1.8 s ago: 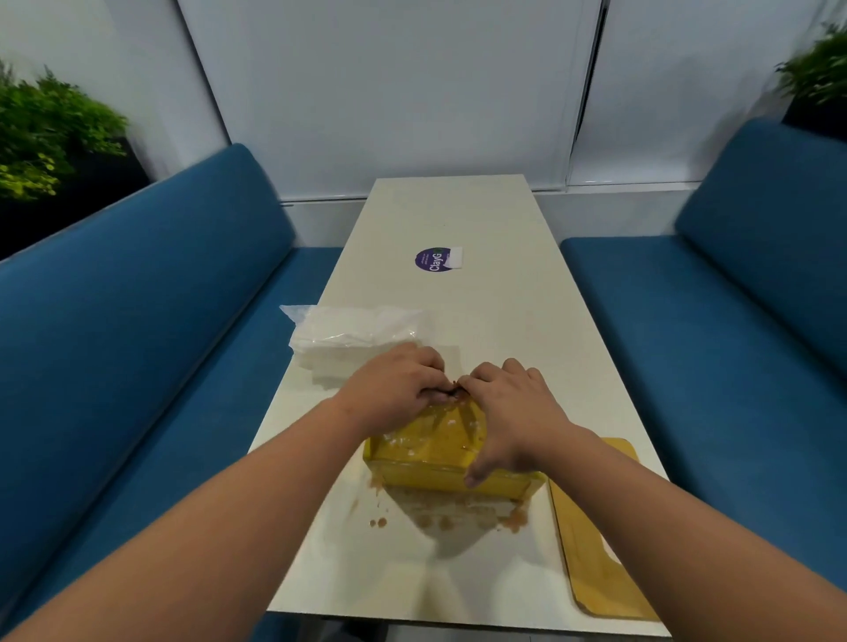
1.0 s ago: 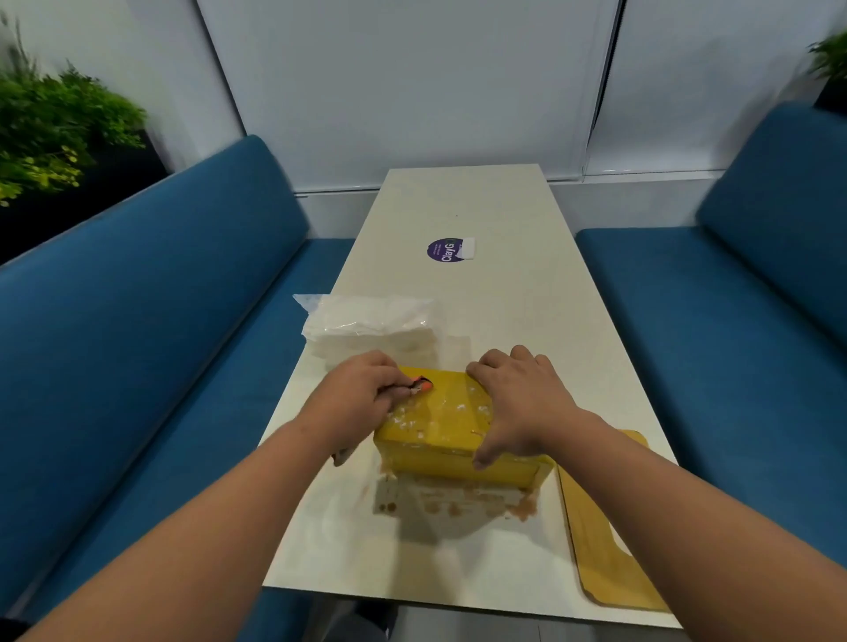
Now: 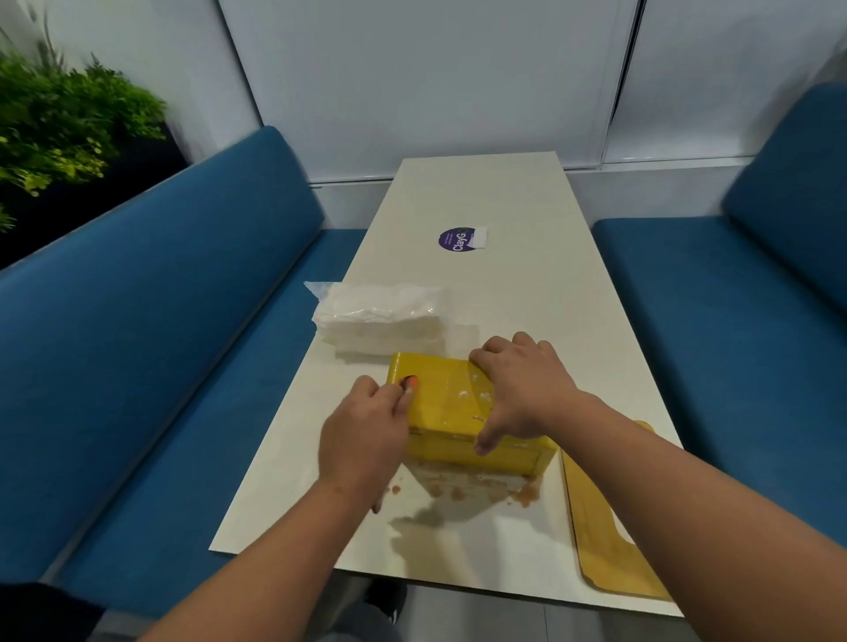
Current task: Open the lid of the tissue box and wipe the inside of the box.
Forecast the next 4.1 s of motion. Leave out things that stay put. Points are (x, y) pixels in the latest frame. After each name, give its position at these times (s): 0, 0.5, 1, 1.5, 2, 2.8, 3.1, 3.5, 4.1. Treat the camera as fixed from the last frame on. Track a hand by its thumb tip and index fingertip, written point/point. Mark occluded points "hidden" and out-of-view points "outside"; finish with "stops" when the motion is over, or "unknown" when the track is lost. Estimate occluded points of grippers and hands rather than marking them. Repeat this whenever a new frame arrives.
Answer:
patterned cloth with orange trim: (393, 404) (423, 415) (412, 424) (433, 421) (443, 412) (429, 384) (424, 375) (413, 399) (446, 363)
left hand: (409, 387)/(401, 403) (427, 419)/(423, 411) (418, 426)/(409, 422) (433, 423)/(425, 426) (456, 391)/(446, 403) (447, 368)/(446, 371) (440, 360)/(434, 367) (439, 378)/(434, 387) (457, 354)/(463, 358)
right hand: (467, 451)/(466, 357) (471, 446)/(468, 354) (471, 445)/(469, 354) (473, 445)/(472, 357) (472, 452)/(470, 361) (471, 452)/(471, 363) (471, 451)/(471, 360) (475, 452)/(473, 347) (502, 455)/(514, 353)

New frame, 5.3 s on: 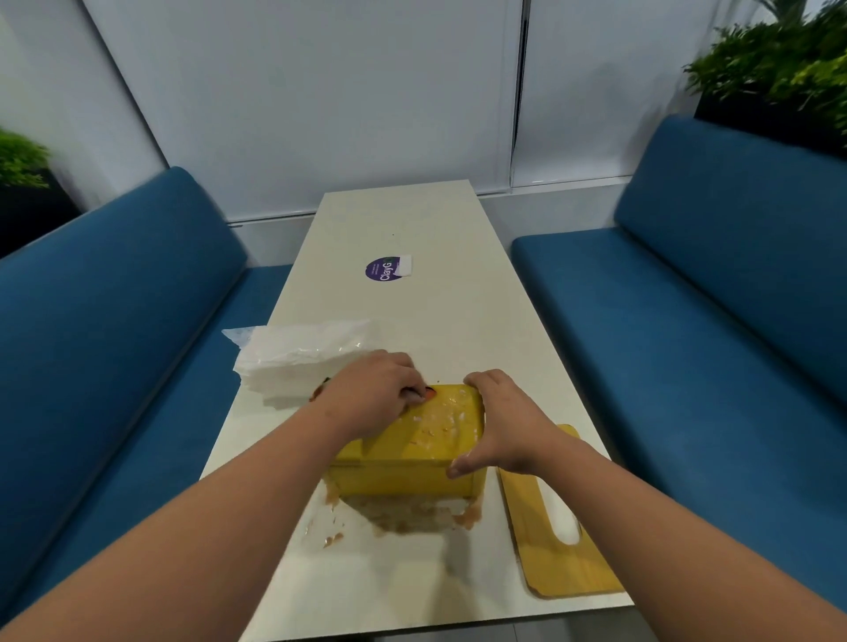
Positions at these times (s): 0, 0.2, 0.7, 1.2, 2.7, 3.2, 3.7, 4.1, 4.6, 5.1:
patterned cloth with orange trim: (408, 394) (448, 397) (440, 394) (416, 395) (425, 446) (384, 427) (443, 404) (454, 425) (430, 384) (465, 447)
left hand: (425, 387)/(429, 391) (473, 391)/(484, 391) (450, 390)/(460, 388) (432, 391)/(439, 388) (436, 439)/(432, 443) (399, 403)/(392, 410) (456, 392)/(461, 391) (465, 421)/(470, 415) (442, 377)/(442, 377) (471, 454)/(480, 453)
right hand: (444, 475)/(461, 374) (444, 474)/(455, 386) (446, 470)/(458, 379) (446, 468)/(456, 376) (444, 467)/(452, 373) (445, 470)/(453, 374) (448, 469)/(455, 374) (446, 467)/(453, 372) (456, 468)/(461, 375) (463, 468)/(466, 372)

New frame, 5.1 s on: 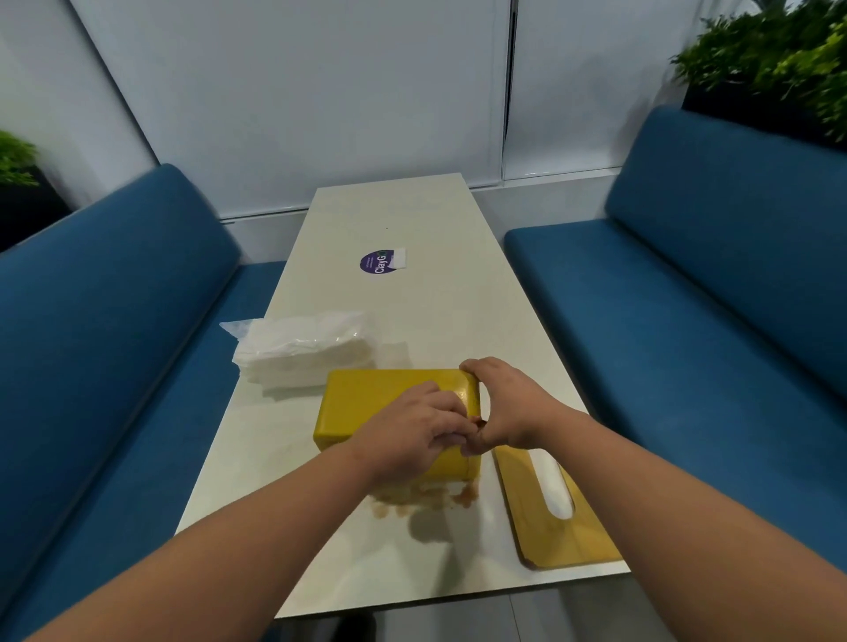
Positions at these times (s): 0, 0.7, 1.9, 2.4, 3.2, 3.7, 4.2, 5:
yellow plastic tissue box: (397, 425) (398, 428) (396, 428) (406, 428) (375, 395) (401, 388) stops
patterned cloth with orange trim: (461, 429) (435, 424) (453, 405) (354, 438) (286, 457) (349, 431) (324, 421) (355, 339)
left hand: (467, 435)/(475, 434) (454, 374)/(447, 351) (462, 407)/(475, 388) (369, 410)/(394, 398) (256, 404)/(267, 394) (328, 359)/(341, 347) (325, 343)/(308, 327) (378, 325)/(381, 305)
right hand: (460, 450)/(460, 359) (461, 452)/(459, 365) (461, 451)/(461, 361) (456, 456)/(460, 357) (356, 412)/(354, 322) (432, 427)/(437, 320) (417, 410)/(418, 310) (414, 413)/(414, 313)

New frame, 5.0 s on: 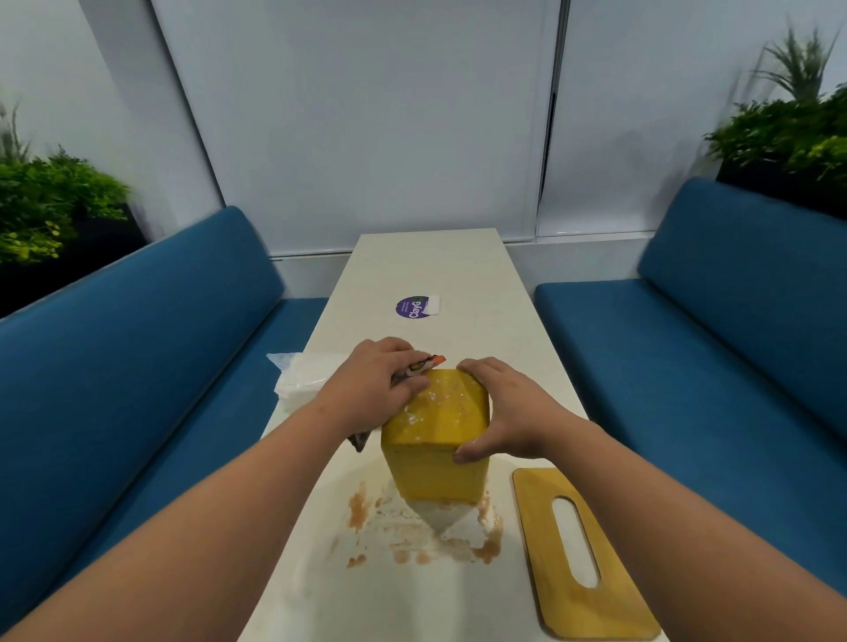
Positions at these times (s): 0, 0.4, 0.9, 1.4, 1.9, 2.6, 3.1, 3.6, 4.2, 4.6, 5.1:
patterned cloth with orange trim: (400, 379) (401, 374) (434, 385) (394, 375) (414, 420) (408, 404) (427, 409) (436, 398) (455, 414) (446, 367) (473, 381)
left hand: (423, 368)/(426, 349) (404, 367)/(412, 354) (435, 375)/(444, 365) (396, 366)/(404, 357) (411, 419)/(425, 406) (419, 400)/(417, 397) (437, 411)/(436, 410) (445, 392)/(445, 386) (463, 411)/(463, 407) (458, 354)/(454, 351) (480, 389)/(490, 384)
right hand: (449, 456)/(455, 360) (452, 454)/(458, 359) (455, 456)/(459, 360) (456, 457)/(460, 361) (456, 455)/(458, 360) (456, 455)/(458, 362) (454, 454)/(457, 359) (455, 455)/(454, 361) (455, 450)/(454, 357) (454, 455)/(463, 368) (459, 451)/(468, 374)

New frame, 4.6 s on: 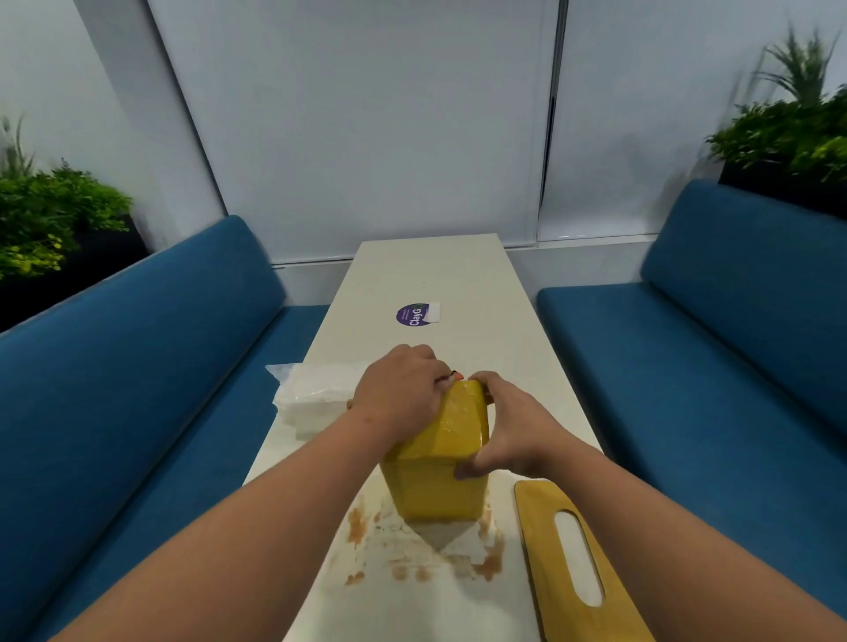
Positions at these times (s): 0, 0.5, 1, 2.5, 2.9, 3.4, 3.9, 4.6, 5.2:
patterned cloth with orange trim: (443, 380) (470, 395) (403, 445) (448, 451) (411, 438) (433, 430) (446, 453) (366, 470) (382, 512)
left hand: (455, 367)/(452, 364) (477, 403)/(488, 397) (432, 441)/(436, 435) (462, 451)/(472, 447) (446, 358)/(436, 362) (446, 388)/(458, 347) (447, 461)/(488, 444) (363, 435)/(389, 393) (372, 437)/(385, 411)
right hand: (452, 471)/(461, 381) (457, 467)/(465, 387) (458, 466)/(459, 372) (461, 471)/(461, 377) (455, 468)/(460, 378) (456, 469)/(457, 373) (458, 473)/(459, 379) (458, 470)/(462, 377) (420, 473)/(403, 354)

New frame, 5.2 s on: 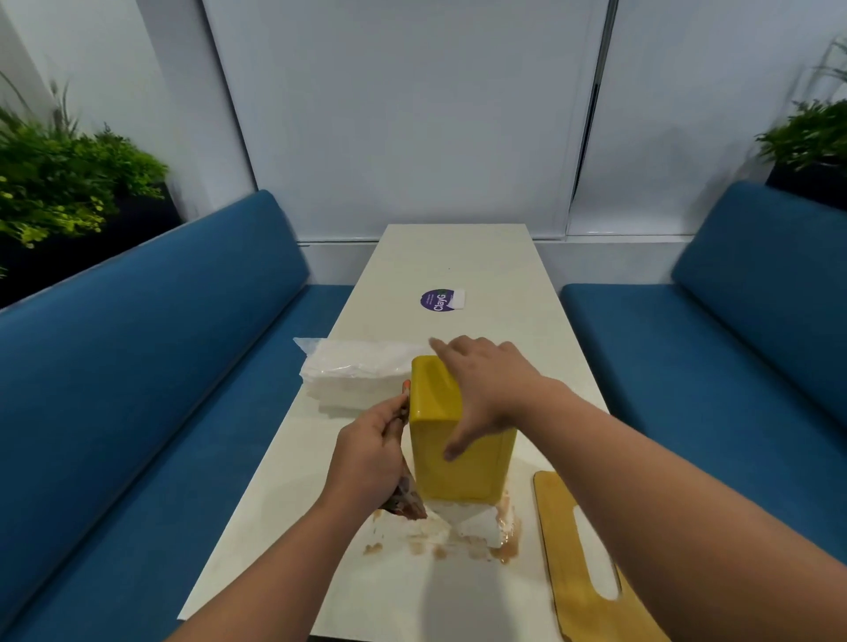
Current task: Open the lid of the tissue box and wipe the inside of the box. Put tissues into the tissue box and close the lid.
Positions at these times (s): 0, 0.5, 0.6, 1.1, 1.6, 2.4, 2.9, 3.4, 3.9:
yellow plastic tissue box: (461, 430) (457, 414) (460, 427) (454, 451) (444, 446) (438, 464) (444, 484) (448, 497) (448, 497)
patterned cloth with orange trim: (402, 484) (360, 452) (368, 456) (506, 423) (507, 402) (349, 476) (359, 525) (387, 479) (475, 412)
left hand: (395, 412)/(409, 388) (344, 395)/(353, 373) (358, 399)/(370, 373) (517, 473)/(522, 406) (507, 429)/(524, 385) (363, 424)/(354, 425) (360, 477)/(354, 455) (393, 408)/(385, 408) (464, 390)/(462, 388)
right hand: (442, 450)/(430, 332) (512, 449)/(519, 354) (517, 469)/(528, 379) (508, 495)/(526, 403) (497, 488)/(510, 392) (495, 513)/(499, 410) (512, 473)/(534, 429) (472, 434)/(475, 416) (493, 392)/(487, 390)

